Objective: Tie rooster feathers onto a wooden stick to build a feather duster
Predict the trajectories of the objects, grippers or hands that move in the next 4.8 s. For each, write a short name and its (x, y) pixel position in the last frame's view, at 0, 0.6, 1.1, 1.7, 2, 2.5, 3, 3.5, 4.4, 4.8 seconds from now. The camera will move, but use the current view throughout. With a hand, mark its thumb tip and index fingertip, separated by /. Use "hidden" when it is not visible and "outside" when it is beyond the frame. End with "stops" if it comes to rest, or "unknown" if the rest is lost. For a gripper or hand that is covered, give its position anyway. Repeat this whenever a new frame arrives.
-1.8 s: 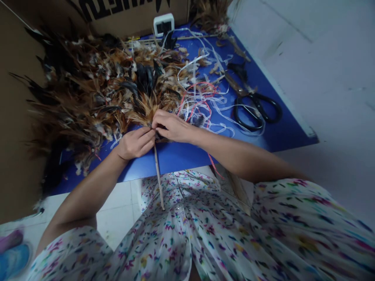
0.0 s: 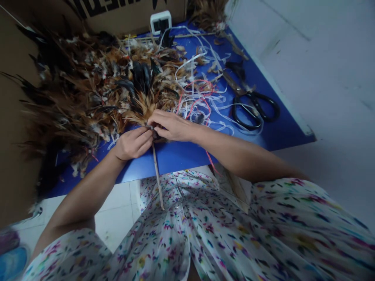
left hand: (149, 141)/(156, 138) (149, 141)/(156, 139) (148, 140)/(152, 139) (146, 131)/(142, 133) (146, 130)/(140, 132) (149, 132)/(144, 134) (154, 133)/(149, 134) (152, 132)/(152, 134) (151, 132)/(149, 131) (152, 133)/(149, 131)
right hand: (156, 127)/(151, 130) (158, 128)/(156, 130) (159, 126)/(159, 129) (167, 127)/(164, 131) (168, 128)/(165, 133) (167, 126)/(164, 130) (159, 134)/(161, 136) (158, 135)/(160, 138) (155, 130)/(152, 132) (153, 130)/(149, 133)

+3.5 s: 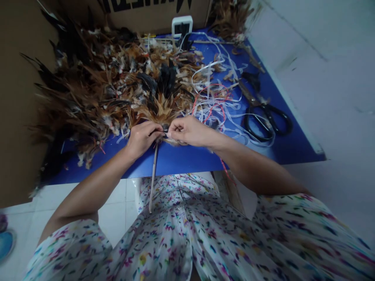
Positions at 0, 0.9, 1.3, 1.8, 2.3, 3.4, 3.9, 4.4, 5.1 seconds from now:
left hand: (163, 131)/(162, 133) (161, 130)/(160, 130) (162, 132)/(159, 129) (164, 133)/(156, 130) (163, 129)/(154, 128) (160, 130)/(152, 126) (159, 132)/(160, 129) stops
right hand: (169, 135)/(170, 138) (166, 129)/(163, 131) (164, 129)/(159, 131) (163, 129)/(159, 131) (164, 129)/(162, 133) stops

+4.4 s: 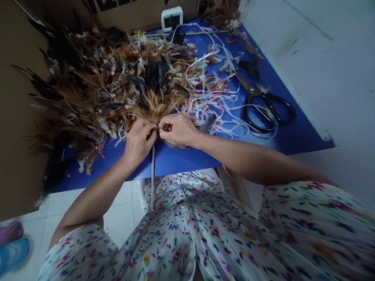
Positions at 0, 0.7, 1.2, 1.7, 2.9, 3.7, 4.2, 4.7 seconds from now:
left hand: (154, 130)/(158, 129) (154, 130)/(156, 130) (154, 131)/(155, 133) (155, 132)/(155, 134) (157, 133)/(155, 129) (151, 119)/(144, 124) (152, 121)/(144, 123) (159, 127)/(152, 127)

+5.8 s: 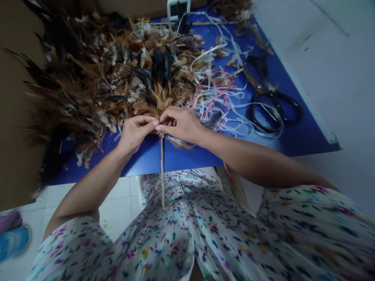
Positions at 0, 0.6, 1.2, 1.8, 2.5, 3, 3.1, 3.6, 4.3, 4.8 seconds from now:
left hand: (161, 123)/(157, 122) (161, 125)/(159, 121) (158, 124)/(158, 120) (163, 125)/(158, 121) (158, 125)/(157, 124) (153, 123)/(152, 125) (153, 123)/(152, 125) (159, 125)/(154, 129) (164, 126)/(158, 126) (166, 127)/(159, 128)
right hand: (157, 128)/(161, 125) (163, 120)/(161, 123) (159, 126)/(159, 127) (158, 125)/(161, 119) (167, 121)/(164, 122) (171, 122)/(171, 125) (171, 122)/(171, 125) (170, 123)/(171, 126) (171, 122)/(170, 126) (164, 126)/(167, 128)

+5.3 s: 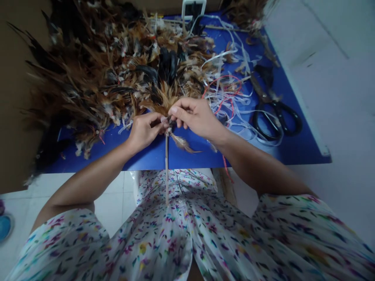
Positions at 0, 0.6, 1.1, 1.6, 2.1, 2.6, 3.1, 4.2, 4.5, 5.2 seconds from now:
left hand: (168, 124)/(164, 127) (172, 125)/(164, 125) (170, 123)/(156, 119) (168, 129)/(164, 123) (164, 124)/(167, 124) (162, 126)/(161, 126) stops
right hand: (166, 114)/(169, 119) (170, 124)/(166, 125) (170, 125)/(168, 129) (171, 126)/(168, 128) (170, 125)/(168, 128) (169, 126)/(167, 128) (169, 125)/(167, 128) stops

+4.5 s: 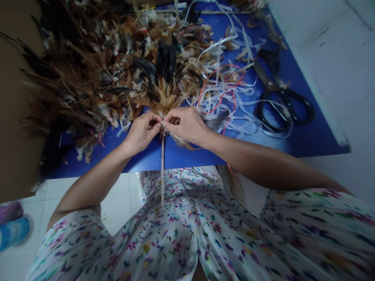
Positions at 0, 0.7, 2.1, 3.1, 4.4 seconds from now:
feather duster on a wooden stick: (164, 107) (165, 107) (163, 112) (160, 107) (189, 56)
left hand: (160, 124)/(162, 124) (161, 125)/(161, 124) (157, 133)/(156, 133) (156, 132)/(150, 138) (183, 82)/(182, 100)
right hand: (165, 123)/(164, 125) (165, 121)/(165, 124) (171, 130)/(169, 134) (171, 127)/(170, 125) (176, 76)/(179, 91)

